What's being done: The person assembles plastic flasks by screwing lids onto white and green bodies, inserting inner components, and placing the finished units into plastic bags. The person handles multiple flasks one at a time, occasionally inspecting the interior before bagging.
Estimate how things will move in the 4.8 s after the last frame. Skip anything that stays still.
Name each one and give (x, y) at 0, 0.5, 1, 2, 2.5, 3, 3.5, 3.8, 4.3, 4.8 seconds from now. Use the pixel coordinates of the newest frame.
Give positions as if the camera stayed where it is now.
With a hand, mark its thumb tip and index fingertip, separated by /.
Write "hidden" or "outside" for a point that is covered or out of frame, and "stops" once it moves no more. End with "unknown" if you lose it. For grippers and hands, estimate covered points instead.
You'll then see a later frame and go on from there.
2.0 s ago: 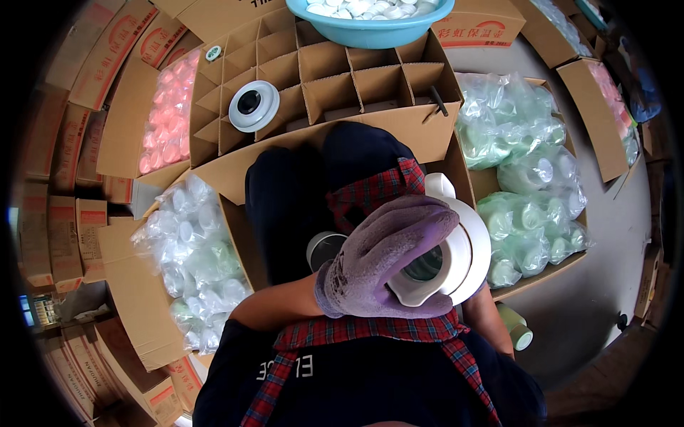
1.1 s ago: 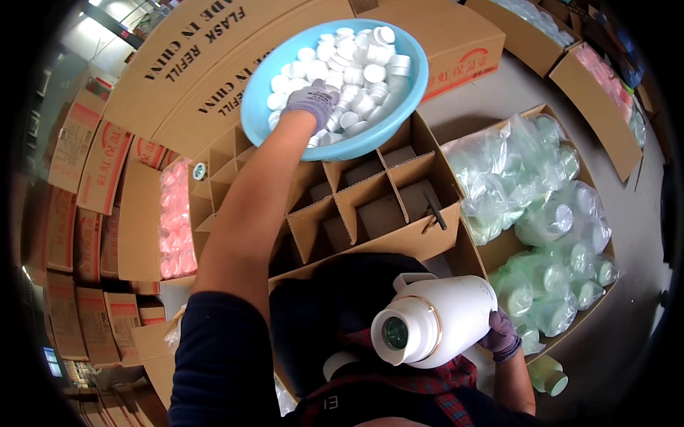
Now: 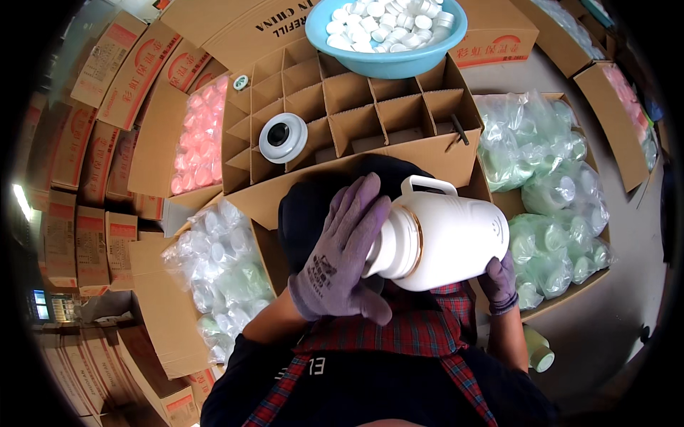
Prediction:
white flask body with handle: (447, 240) (457, 224) (418, 257) (426, 229) (424, 224) (360, 256) (345, 245) (345, 245) (348, 254) (350, 259)
small white stopper: (376, 252) (416, 224) hidden hidden hidden hidden hidden hidden hidden hidden
pale grey cup lid: (359, 280) (364, 278) (326, 259) (327, 238) (336, 258) (366, 308) hidden hidden hidden (358, 243)
round grey flask base with black centre: (282, 138) (282, 138) (282, 138) (282, 138) (282, 138) (282, 138) (304, 139) (294, 119) (312, 171) (319, 179)
left hand: (381, 323)/(380, 199) (359, 303)/(360, 248) (329, 224)/(332, 195) (318, 252)/(309, 200) (352, 290)/(320, 239) (271, 144)/(246, 148) (300, 138)/(270, 129) (299, 151)/(279, 138) (292, 207)/(316, 189) (290, 207)/(321, 197)
right hand: (493, 263)/(480, 229) (470, 253)/(476, 229) (439, 317)/(445, 277) (468, 258)/(464, 229) (461, 223)/(460, 202) (327, 255)/(347, 215) (336, 132)/(343, 110) (335, 124)/(330, 111) (352, 188)/(336, 178) (360, 214)/(339, 196)

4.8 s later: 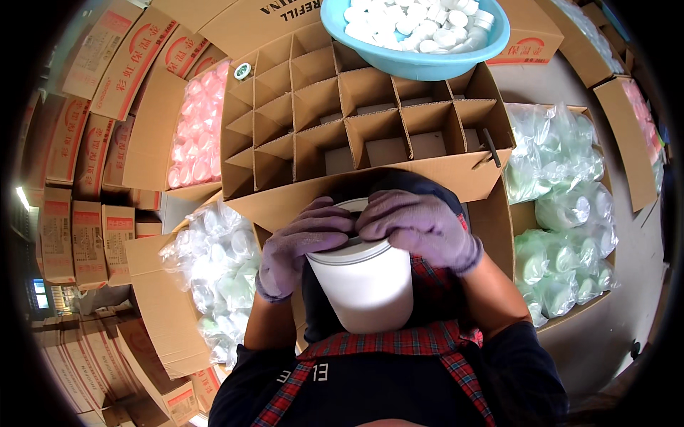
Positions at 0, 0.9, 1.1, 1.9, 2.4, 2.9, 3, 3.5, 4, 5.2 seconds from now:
white flask body with handle: (366, 285) (361, 266) (353, 267) (348, 280) (380, 265) (406, 314) (408, 312) (407, 309) (378, 315) (380, 341)
round grey flask base with black centre: (352, 235) (350, 218) (351, 225) (340, 226) (372, 344) (460, 331) (460, 327) (453, 319) (433, 336) (432, 357)
dark T-shaped hand tool: (491, 148) (491, 148) (491, 148) (491, 148) (491, 148) (491, 148) (491, 148) (491, 148) hidden (438, 361)
left hand: (306, 243)/(341, 227) (309, 211)/(314, 187) (302, 212)/(319, 194) (312, 216)/(339, 189) (372, 256)/(389, 233) (387, 348)/(376, 335) (385, 347)/(373, 337) (388, 345)/(373, 336) (359, 306)/(391, 272) (379, 302)/(377, 292)
right hand: (390, 260)/(366, 236) (379, 357)/(356, 296) (368, 339)/(354, 259) (364, 316)/(354, 228) (409, 374)/(388, 354) (466, 320)/(471, 308) (469, 336)/(468, 324) (456, 293)/(468, 273) (493, 196)/(490, 183) (439, 371)/(443, 357)

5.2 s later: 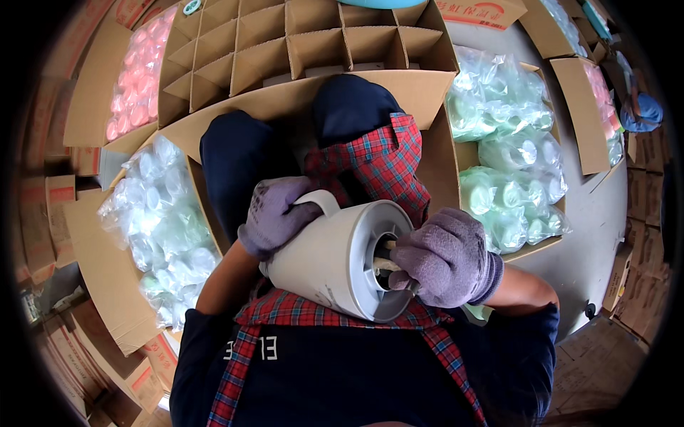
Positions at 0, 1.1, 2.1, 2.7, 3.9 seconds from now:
white flask body with handle: (323, 262) (287, 181) (301, 205) (311, 204) (311, 204)
pale grey cup lid: hidden hidden (276, 136) (293, 123) (293, 123)
dark T-shaped hand tool: (393, 264) hidden (418, 67) stops
left hand: (316, 210)/(315, 200) (258, 214)/(250, 192) (277, 243)/(262, 229) (177, 190)/(188, 202) outside
right hand: (396, 279)/(399, 255) (426, 68)/(434, 50) (268, 133)/(269, 98) (503, 160)/(505, 157) (358, 68)/outside

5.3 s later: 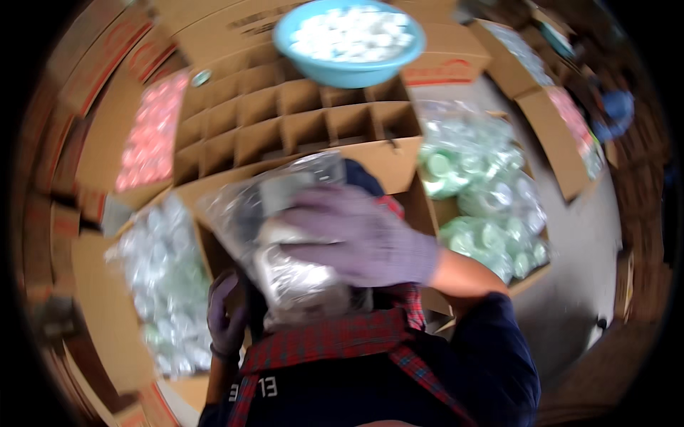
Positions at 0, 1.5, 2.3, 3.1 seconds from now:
pale green flask: (440, 171) hidden (420, 163) (464, 170)
left hand: (246, 309)/(234, 280) (233, 235)/(233, 224) (247, 225)/(247, 213) (266, 217)/(253, 183)
right hand: (323, 274)/(286, 262) (469, 178)/(477, 186) (415, 166)/(417, 168) (512, 178)/(492, 175)

